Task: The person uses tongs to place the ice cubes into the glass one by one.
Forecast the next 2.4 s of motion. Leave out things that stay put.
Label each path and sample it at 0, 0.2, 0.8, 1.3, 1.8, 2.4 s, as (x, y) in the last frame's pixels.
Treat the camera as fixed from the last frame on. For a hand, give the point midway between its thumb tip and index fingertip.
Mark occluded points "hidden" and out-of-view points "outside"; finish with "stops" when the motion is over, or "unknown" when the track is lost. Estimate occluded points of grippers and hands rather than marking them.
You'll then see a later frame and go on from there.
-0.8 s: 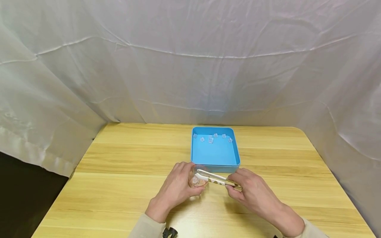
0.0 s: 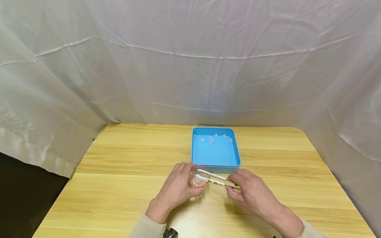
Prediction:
white and gold tongs: (218, 179) (218, 179) (224, 166) (227, 160) (228, 147) (226, 143)
right hand: (229, 186) (229, 185) (235, 173) (236, 166) (238, 153) (235, 150)

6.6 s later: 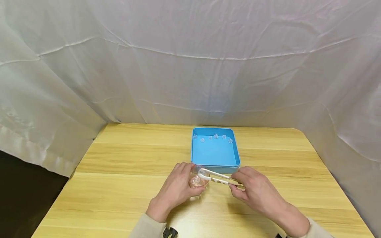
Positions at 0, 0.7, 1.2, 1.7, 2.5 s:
white and gold tongs: (221, 178) (221, 179) (221, 178) (227, 164) (224, 149)
right hand: (232, 184) (232, 185) (232, 185) (236, 170) (232, 156)

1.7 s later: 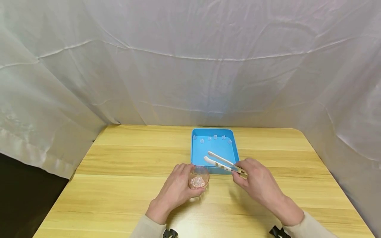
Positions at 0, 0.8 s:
white and gold tongs: (226, 165) (224, 149)
right hand: (235, 170) (232, 156)

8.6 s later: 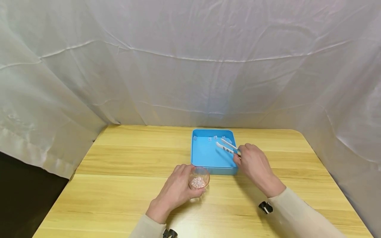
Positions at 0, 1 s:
white and gold tongs: (230, 147) (219, 142)
right hand: (241, 157) (227, 149)

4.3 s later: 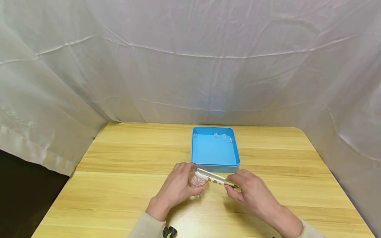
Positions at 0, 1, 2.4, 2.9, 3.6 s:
white and gold tongs: (218, 178) (217, 178) (228, 150) (231, 150) (232, 149)
right hand: (228, 185) (228, 185) (238, 158) (242, 159) (241, 156)

